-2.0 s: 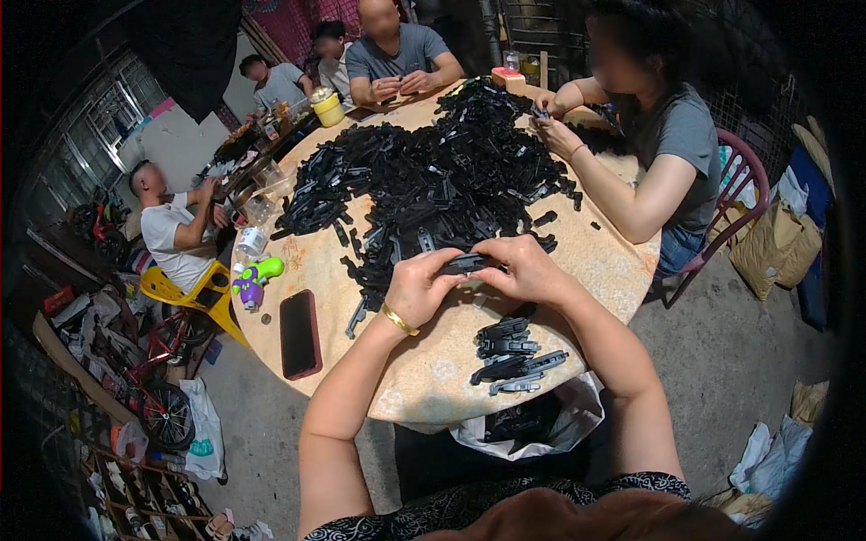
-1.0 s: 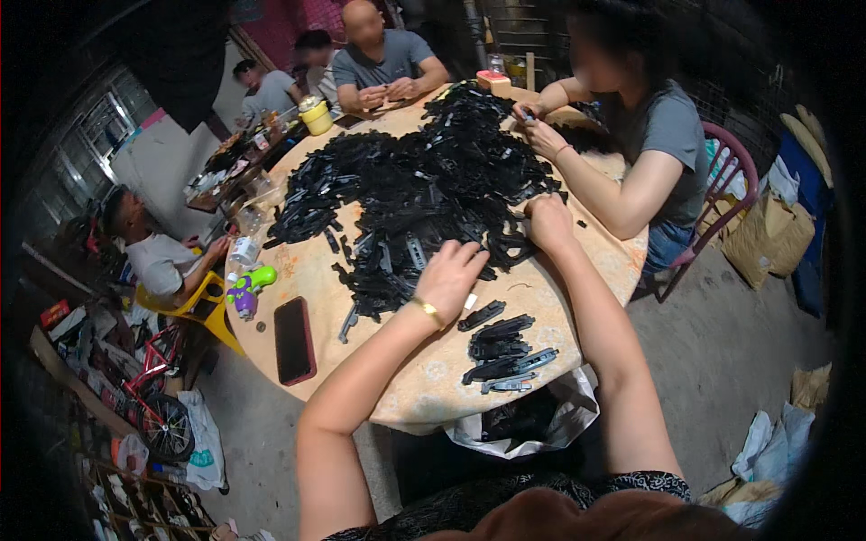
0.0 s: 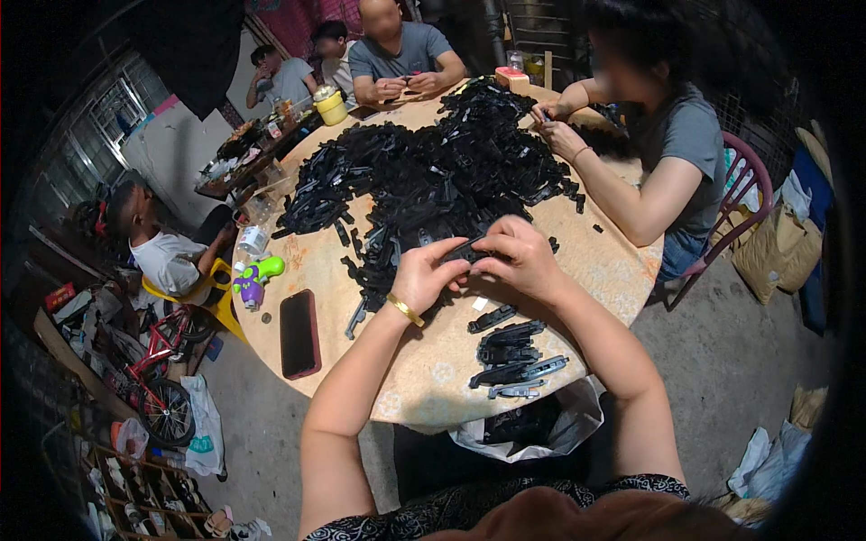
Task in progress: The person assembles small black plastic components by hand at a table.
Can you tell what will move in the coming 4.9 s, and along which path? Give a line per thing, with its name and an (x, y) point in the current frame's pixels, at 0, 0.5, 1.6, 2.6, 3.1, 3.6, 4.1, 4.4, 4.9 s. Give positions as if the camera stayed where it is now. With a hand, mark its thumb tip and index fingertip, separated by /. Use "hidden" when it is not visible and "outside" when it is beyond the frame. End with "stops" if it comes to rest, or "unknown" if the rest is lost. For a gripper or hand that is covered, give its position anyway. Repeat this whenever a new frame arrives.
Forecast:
black plastic component: hidden hidden hidden hidden (441, 250) (462, 258) (461, 258) (456, 258) (471, 263)
left hand: (464, 263)/(465, 245) (465, 266)/(470, 246) (466, 269)/(466, 248) (477, 267)/(478, 261) (435, 234)/(446, 232) (471, 256)/(475, 249) (450, 273)/(466, 248) (463, 272)/(469, 246) (463, 271)/(464, 251)
right hand: (478, 262)/(477, 240) (478, 276)/(480, 247) (478, 271)/(479, 249) (503, 250)/(504, 246) (473, 259)/(468, 240) (476, 265)/(476, 251) (475, 259)/(470, 246) (474, 270)/(469, 250) (479, 280)/(477, 254)

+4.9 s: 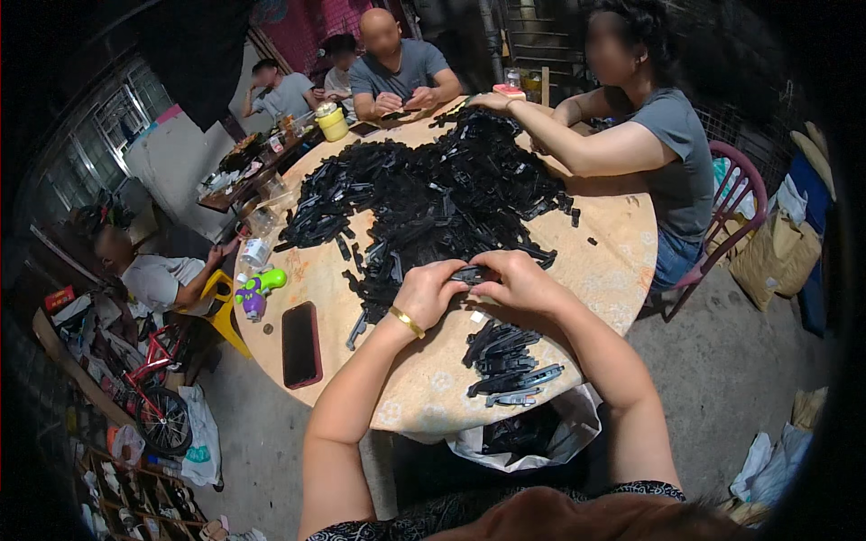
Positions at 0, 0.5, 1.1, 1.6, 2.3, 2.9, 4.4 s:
black plastic component: (470, 275) (469, 271) (497, 334) (486, 331) (486, 331) (486, 331) hidden
black plastic component: hidden hidden hidden (430, 256) (430, 254) (469, 268) (482, 332)
left hand: (462, 283)/(463, 263) (465, 278)/(464, 259) (491, 336)/(495, 322) (446, 297)/(450, 288) (445, 275)/(437, 265) (460, 273)/(467, 253) (479, 304)/(484, 307)
right hand: (477, 291)/(475, 266) (476, 280)/(476, 261) (514, 225)/(512, 216) (508, 239)/(507, 233) (497, 226)/(502, 207) (470, 272)/(465, 257) (533, 222)/(526, 213)

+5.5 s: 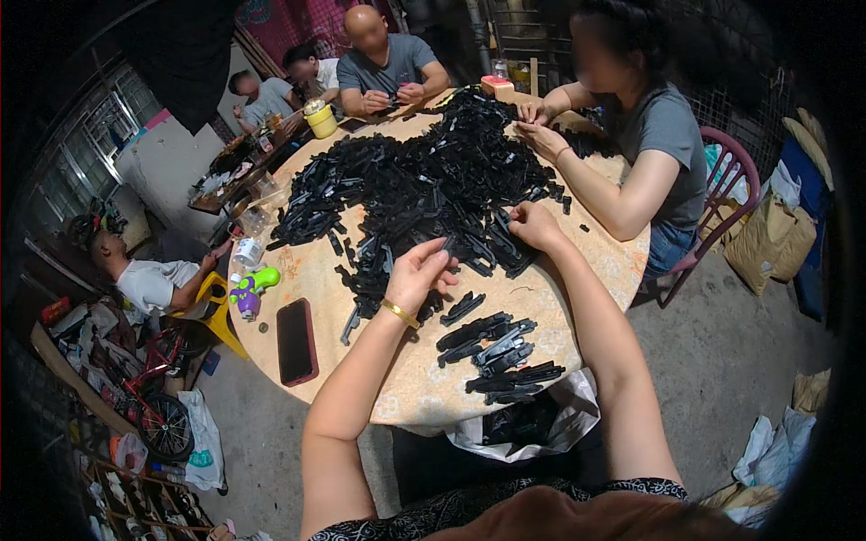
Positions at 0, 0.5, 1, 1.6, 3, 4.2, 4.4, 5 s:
black plastic component: (445, 248) (442, 264) (457, 258) (457, 260) (500, 322) stops
black plastic component: hidden hidden hidden hidden (447, 252) (456, 261) (463, 270) (503, 287)
left hand: (444, 252)/(444, 243) (430, 241)/(447, 258) (448, 269)/(450, 249) (454, 271)/(453, 253) (445, 258)/(441, 237) (451, 267)/(451, 252) (455, 277)/(455, 261) (468, 274)/(474, 261)
right hand: (508, 225)/(512, 218) (465, 265)/(458, 255) (466, 276)/(461, 248) (470, 267)/(470, 249) (466, 256)/(460, 242) (465, 273)/(465, 253) (472, 250)/(470, 227) (539, 215)/(542, 205)

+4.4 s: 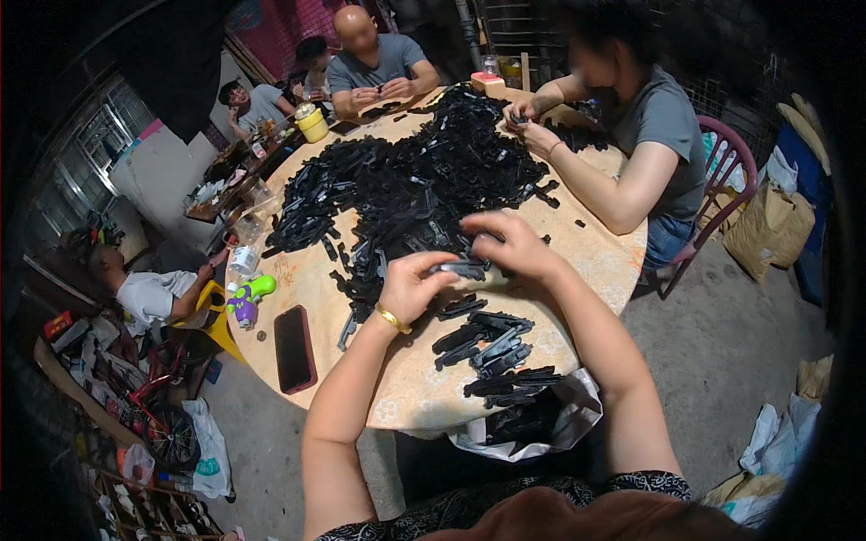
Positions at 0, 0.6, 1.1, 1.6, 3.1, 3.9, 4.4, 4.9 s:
black plastic component: (461, 269) (503, 285) hidden hidden hidden hidden hidden hidden
black plastic component: hidden hidden (457, 254) (452, 254) (458, 255) (493, 308) (493, 319) (493, 319)
black plastic component: hidden hidden hidden hidden hidden (507, 273) (510, 270) (437, 249)
left hand: (453, 277)/(453, 260) (467, 273)/(473, 260) (456, 260)/(452, 246) (452, 254)/(454, 239) (457, 266)/(454, 247) (486, 301)/(484, 289) (506, 280)/(503, 266) (426, 242)/(433, 239)
right hand: (470, 249)/(467, 226) (538, 210)/(541, 200) (467, 256)/(459, 241) (467, 264)/(460, 248) (476, 247)/(475, 233) (524, 203)/(519, 189) (517, 219)/(511, 211) (471, 249)/(463, 242)

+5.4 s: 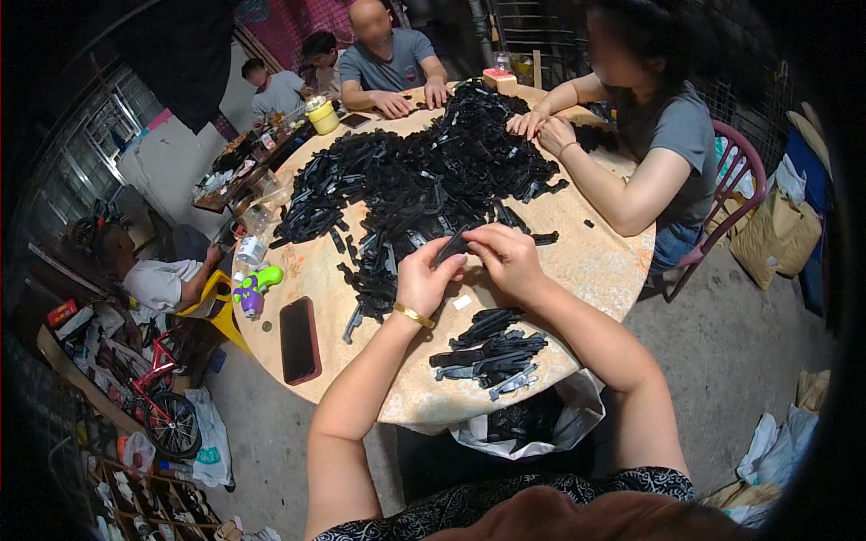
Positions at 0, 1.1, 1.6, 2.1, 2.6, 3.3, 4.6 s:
black plastic component: (452, 248) (465, 260) (497, 327) hidden hidden hidden hidden
black plastic component: hidden hidden hidden (464, 268) (452, 260) (448, 259) (465, 263)
left hand: (461, 255)/(459, 242) (461, 270)/(462, 251) (504, 315)/(510, 299) (461, 267)/(470, 259) (454, 256)/(460, 244) (462, 268)/(460, 257) (459, 270)/(458, 251)
right hand: (472, 246)/(470, 235) (475, 271)/(475, 250) (547, 247)/(546, 236) (484, 252)/(481, 243) (520, 231)/(521, 227) (466, 249)/(459, 240) (472, 271)/(470, 251)

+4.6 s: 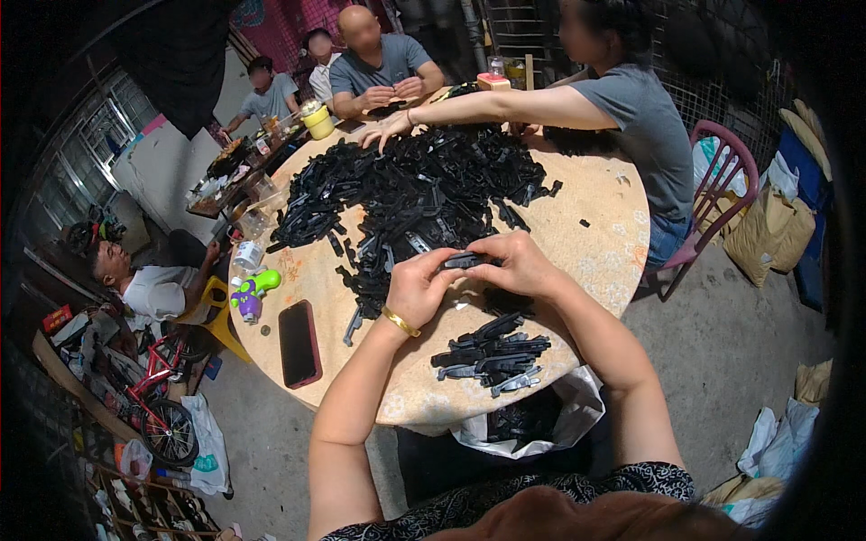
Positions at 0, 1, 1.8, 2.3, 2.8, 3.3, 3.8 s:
black plastic component: (467, 261) (496, 305) (496, 305) (496, 305) (496, 305) (496, 305) hidden
black plastic component: hidden hidden (467, 262) (456, 258) (464, 261) (462, 259) (493, 298)
left hand: (458, 271)/(457, 252) (481, 287)/(484, 284) (458, 263)/(465, 256) (456, 264)/(454, 239) (459, 273)/(457, 249) (452, 270)/(451, 249) (484, 313)/(483, 287)
right hand: (471, 272)/(468, 251) (505, 254)/(511, 243) (483, 246)/(480, 224) (465, 270)/(461, 242) (474, 274)/(472, 252) (470, 274)/(465, 247) (497, 362)/(502, 308)

